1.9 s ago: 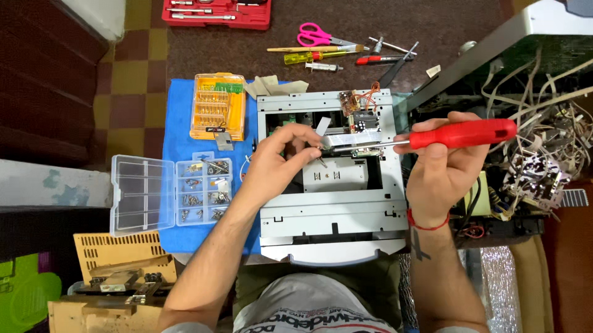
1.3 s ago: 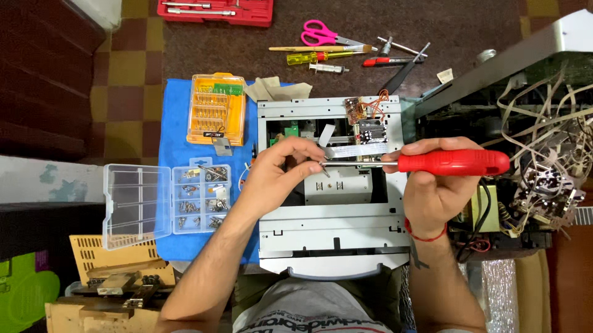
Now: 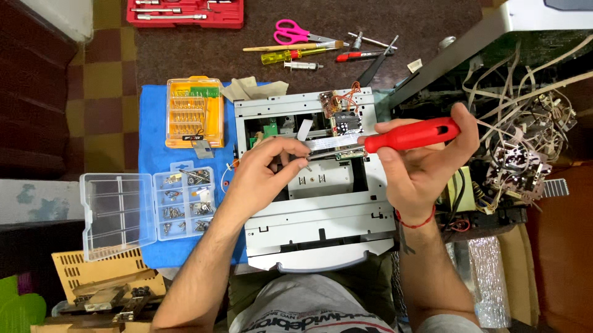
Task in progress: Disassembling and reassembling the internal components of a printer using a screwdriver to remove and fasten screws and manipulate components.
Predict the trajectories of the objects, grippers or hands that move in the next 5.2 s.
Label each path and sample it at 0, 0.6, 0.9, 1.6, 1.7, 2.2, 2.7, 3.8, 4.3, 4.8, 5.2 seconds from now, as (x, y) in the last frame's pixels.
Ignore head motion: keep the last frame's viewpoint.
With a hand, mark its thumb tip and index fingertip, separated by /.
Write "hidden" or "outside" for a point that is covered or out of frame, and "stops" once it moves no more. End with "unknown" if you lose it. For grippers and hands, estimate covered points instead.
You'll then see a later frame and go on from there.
red-handled screwdriver: (389, 140) (402, 138) (431, 138) (414, 147) (410, 147) (405, 147) (387, 151) (412, 150) (383, 166) (364, 155) (367, 156)
left hand: (304, 162)/(306, 154) (307, 164)/(308, 156) (308, 166)/(310, 159) (313, 169)/(318, 162) (313, 169)/(318, 163) (313, 169)/(318, 164) (314, 171)/(320, 163) (329, 179)/(331, 170) (319, 173)/(321, 173) (312, 174)/(315, 174) (311, 177)/(314, 162)
right hand: (385, 143)/(454, 111) (402, 139)/(474, 107) (432, 140)/(511, 109) (408, 152)/(479, 126) (404, 153)/(470, 127) (398, 153)/(461, 125) (377, 159)/(433, 121) (406, 149)/(486, 118) (372, 171)/(438, 140) (354, 163)/(392, 118) (357, 165)/(388, 125)

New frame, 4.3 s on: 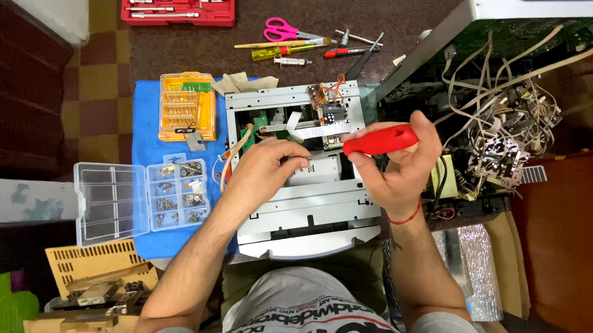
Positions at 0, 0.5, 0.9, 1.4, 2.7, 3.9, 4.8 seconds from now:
red-handled screwdriver: (362, 145) (347, 138) (350, 140) (333, 148) (324, 152) (310, 152) (300, 156)
left hand: (306, 160)/(309, 160) (300, 161)/(303, 162) (300, 164)/(303, 149) (284, 162)/(287, 161) (293, 167)/(294, 168) (300, 170)/(296, 172) (301, 169)/(297, 167)
right hand: (354, 152)/(410, 116) (338, 147)/(372, 102) (341, 149)/(369, 109) (329, 158)/(346, 124) (317, 161)/(336, 126) (308, 155)/(317, 131) (293, 159)/(302, 142)

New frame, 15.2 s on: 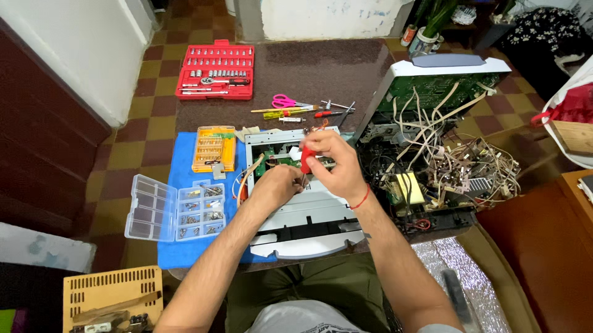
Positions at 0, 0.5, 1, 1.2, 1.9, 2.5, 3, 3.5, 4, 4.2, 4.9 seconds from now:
left hand: (302, 189)/(299, 187) (301, 190)/(299, 187) (303, 190)/(300, 187) (303, 189)/(301, 187) (297, 181)/(299, 180) (294, 175)/(298, 175) (295, 180)/(299, 180) stops

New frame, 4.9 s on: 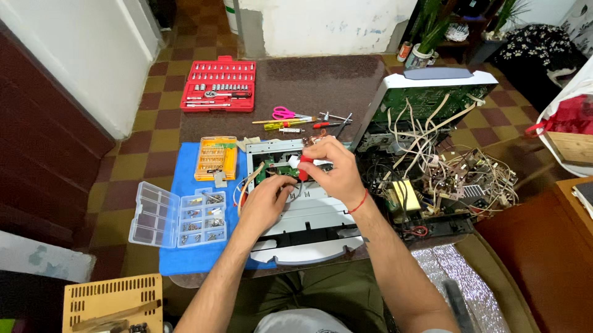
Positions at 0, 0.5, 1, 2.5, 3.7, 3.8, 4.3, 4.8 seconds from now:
red-handled screwdriver: (305, 165) (304, 168) (304, 165) (303, 167) (326, 158) (330, 158) (331, 166) (333, 168)
left hand: (290, 187)/(296, 183) (291, 189)/(296, 184) (291, 190)/(297, 183) (290, 185)/(295, 182) (287, 182)/(293, 180) (285, 179)/(294, 177) (294, 188)/(296, 188) (301, 194)/(298, 194)
right hand: (301, 163)/(305, 154) (302, 162)/(301, 154) (298, 165)/(306, 156) (299, 167)/(300, 156) (324, 162)/(336, 138) (328, 161)/(343, 137) (330, 171)/(347, 151) (335, 168)/(350, 151)

